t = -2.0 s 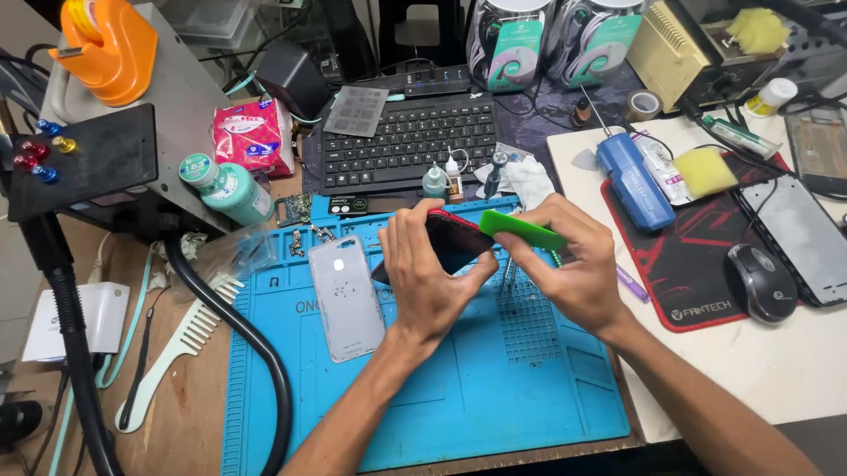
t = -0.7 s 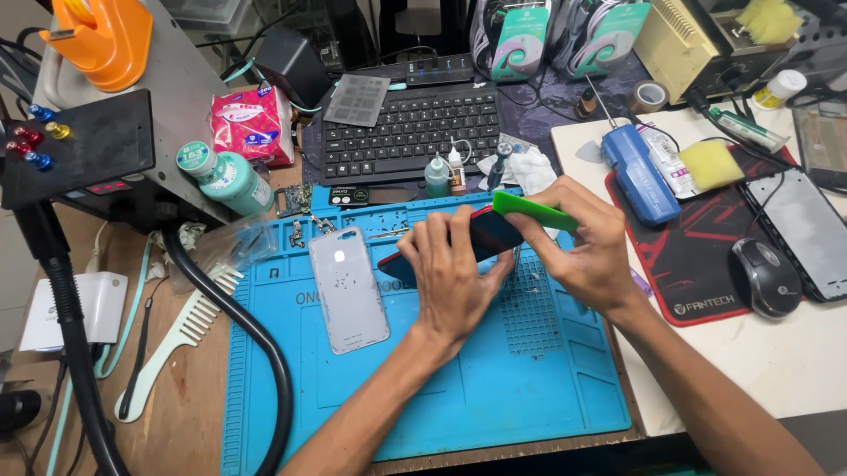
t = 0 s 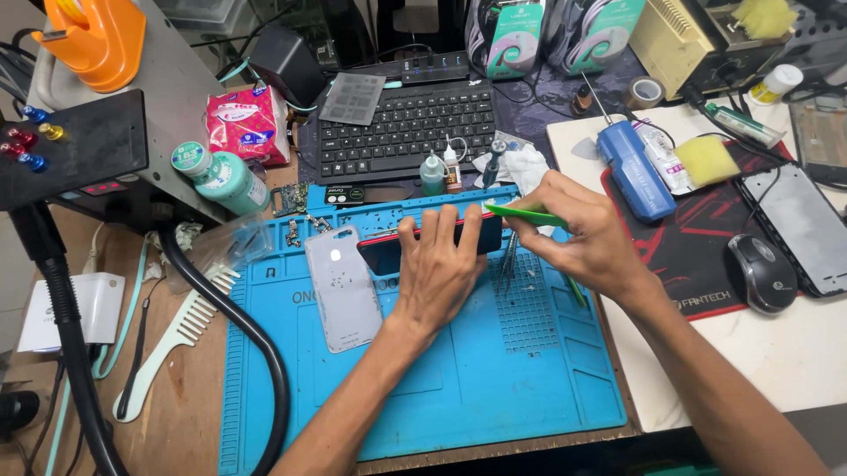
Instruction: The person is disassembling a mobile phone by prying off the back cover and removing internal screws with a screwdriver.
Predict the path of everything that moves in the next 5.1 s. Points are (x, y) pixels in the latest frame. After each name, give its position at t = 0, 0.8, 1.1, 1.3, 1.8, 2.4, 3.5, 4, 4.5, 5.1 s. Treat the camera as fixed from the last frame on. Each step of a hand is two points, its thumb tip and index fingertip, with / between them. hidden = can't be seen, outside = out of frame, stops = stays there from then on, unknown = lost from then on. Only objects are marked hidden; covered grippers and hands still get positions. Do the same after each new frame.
red-framed smartphone: (430, 243) (435, 237) (438, 234) (434, 236) (407, 248) (446, 244) (397, 227) (408, 233) (412, 242) (422, 250)
green plastic pry card: (525, 216) (542, 167) (524, 181) (541, 187) (512, 195) (470, 206) (479, 251) (474, 248) (475, 252) (489, 253)
left hand: (475, 253)/(474, 212) (485, 252)/(474, 201) (496, 250)/(476, 195) (491, 249)/(477, 196) (466, 255)/(450, 208) (468, 295)/(482, 198) (403, 194)/(353, 170) (403, 209)/(368, 183) (407, 235)/(401, 204) (434, 247)/(430, 216)
right hand: (512, 218)/(504, 214) (544, 178)/(520, 170) (507, 200)/(501, 200) (511, 200)/(518, 203) (511, 222)/(491, 216) (461, 251)/(455, 231) (458, 252)/(455, 242) (463, 250)/(453, 238) (460, 246)/(457, 237) (467, 240)/(469, 233)

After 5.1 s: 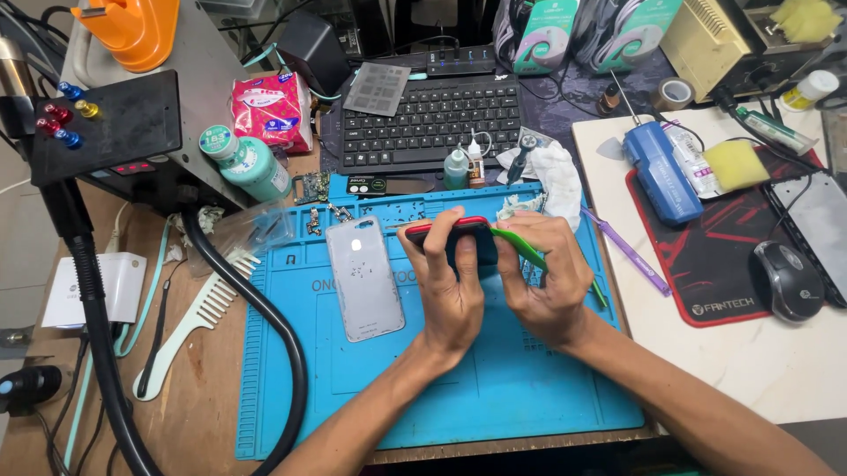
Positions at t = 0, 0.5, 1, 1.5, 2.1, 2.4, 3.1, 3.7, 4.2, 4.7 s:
red-framed smartphone: (453, 242) (456, 247) (463, 245) (457, 255) (451, 266) (447, 265) (460, 267) (465, 269) stops
green plastic pry card: (520, 247) (528, 250) (534, 246) (560, 219) (553, 219) (537, 221) (504, 256) stops
left hand: (465, 239)/(463, 208) (473, 248)/(476, 220) (478, 247)/(482, 219) (458, 222)/(441, 153) (422, 216)/(475, 154) (416, 215)/(466, 153) (449, 213)/(450, 215) (456, 230)/(438, 208) (459, 223)/(430, 211) (457, 218)/(430, 210)
right hand: (499, 233)/(502, 227) (505, 237)/(508, 232) (513, 235)/(512, 225) (539, 214)/(538, 203) (531, 216)/(543, 212) (534, 207)/(527, 210) (541, 193)/(538, 182) (513, 174)/(526, 150) (482, 204)/(493, 163) (507, 181)/(509, 168)

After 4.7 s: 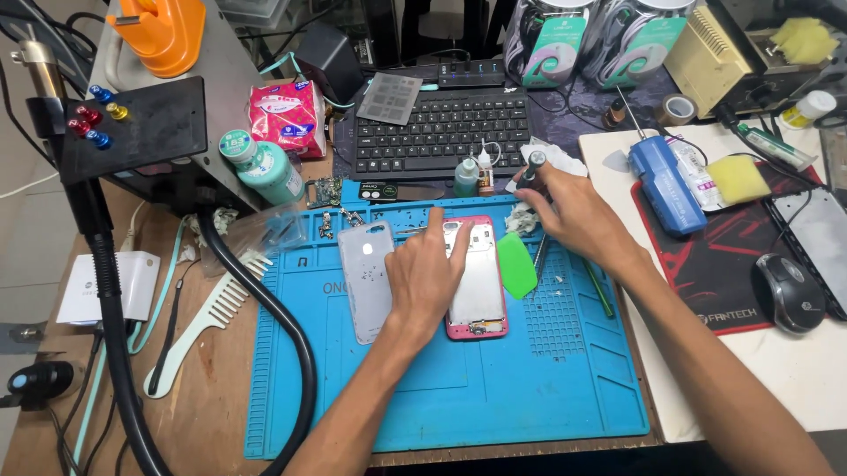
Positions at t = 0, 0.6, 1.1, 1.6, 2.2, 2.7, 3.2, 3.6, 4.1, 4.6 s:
black precision screwdriver: (529, 175) (537, 169) (555, 170) (492, 182) (471, 204) (455, 220) (439, 228) stops
left hand: (469, 224)/(441, 216) (458, 222)/(443, 211) (438, 210)/(440, 204) (431, 207)/(439, 205) (426, 223)/(443, 218) (420, 221)/(442, 232) (416, 223)/(441, 232) (414, 225)/(436, 233) (411, 218)/(437, 229) (412, 216)/(438, 232)
right hand: (517, 190)/(519, 177) (529, 186)/(536, 183) (532, 186)/(531, 175) (483, 196)/(473, 167) (464, 221)/(490, 182) (452, 234)/(469, 201) (443, 241)/(456, 216) (451, 230)/(460, 203) (448, 234)/(454, 202) (443, 235)/(453, 205)

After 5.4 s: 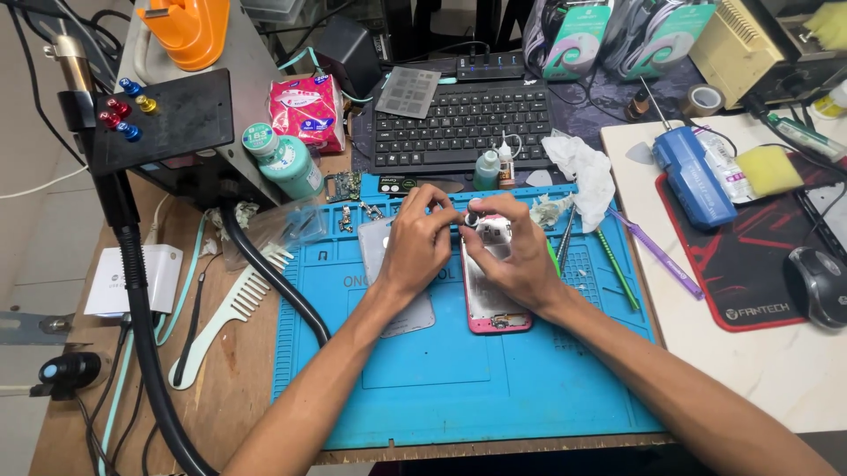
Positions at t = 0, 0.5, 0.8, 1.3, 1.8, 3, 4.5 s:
black precision screwdriver: (471, 219) (471, 221) (468, 222) (468, 220) (467, 218) (520, 208) (555, 183)
left hand: (442, 213)/(462, 227) (445, 218)/(459, 229) (444, 217)/(458, 230) (446, 219)/(457, 230) (447, 219)/(459, 230) (458, 220)/(458, 221) (385, 258)/(382, 259)
right hand: (465, 232)/(477, 203) (465, 231)/(478, 203) (463, 233)/(473, 207) (464, 232)/(472, 202) (467, 231)/(472, 197) (505, 215)/(504, 193) (530, 190)/(533, 171)

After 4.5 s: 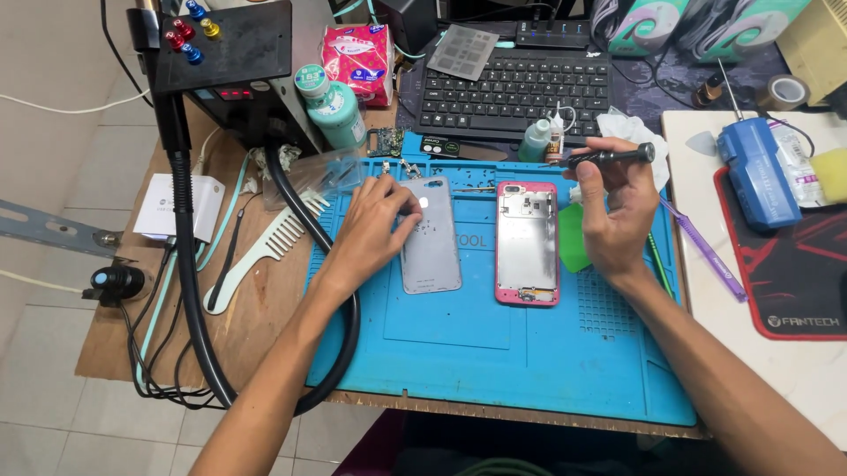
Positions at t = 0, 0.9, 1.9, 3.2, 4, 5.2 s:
red-framed smartphone: (528, 243) (528, 243) (528, 243) (527, 245) (543, 242) (558, 191)
black precision screwdriver: (611, 157) (628, 142) (626, 139) (601, 135) (619, 123) (619, 123)
left hand: (420, 217)/(417, 218) (421, 217)/(425, 211) (412, 216)/(418, 206) (538, 186)/(537, 182) (553, 185)/(567, 156) (579, 201)/(550, 93)
right hand: (583, 162)/(589, 143) (604, 146)/(607, 126) (603, 144)/(605, 125) (584, 150)/(580, 128) (599, 176)/(603, 148) (572, 197)/(571, 164)

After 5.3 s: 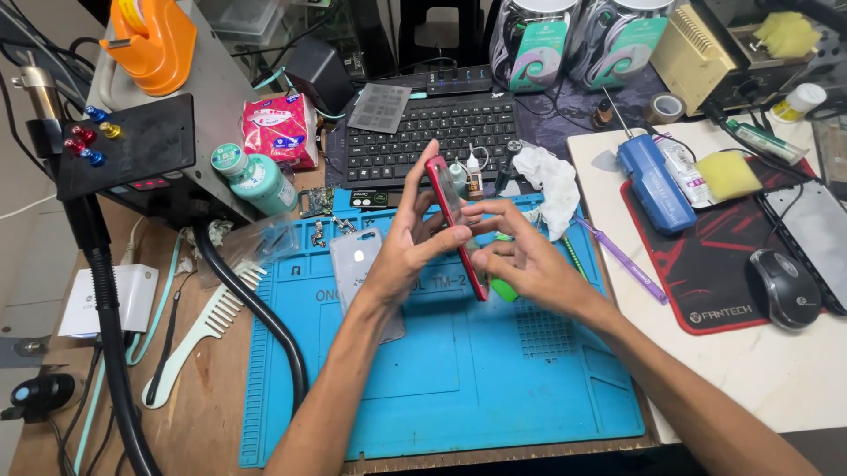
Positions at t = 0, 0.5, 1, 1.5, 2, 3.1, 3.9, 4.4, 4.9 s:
green plastic pry card: (504, 286) (504, 286) (504, 286) (504, 286) (504, 286) (502, 264) (512, 224) (506, 238) (510, 246)
left hand: (469, 231)/(429, 142) (465, 223)/(424, 149) (467, 227)/(427, 150) (475, 279)/(421, 155) (477, 286)/(422, 154) (490, 268)/(427, 142) (506, 254)/(421, 165) (509, 256)/(419, 175) (517, 263)/(439, 190)
right hand: (470, 255)/(464, 205) (467, 303)/(454, 210) (469, 303)/(454, 218) (471, 303)/(453, 213) (474, 303)/(454, 213) (492, 278)/(490, 222) (495, 222)/(499, 222) (489, 233)/(487, 226) (491, 237)/(493, 231)

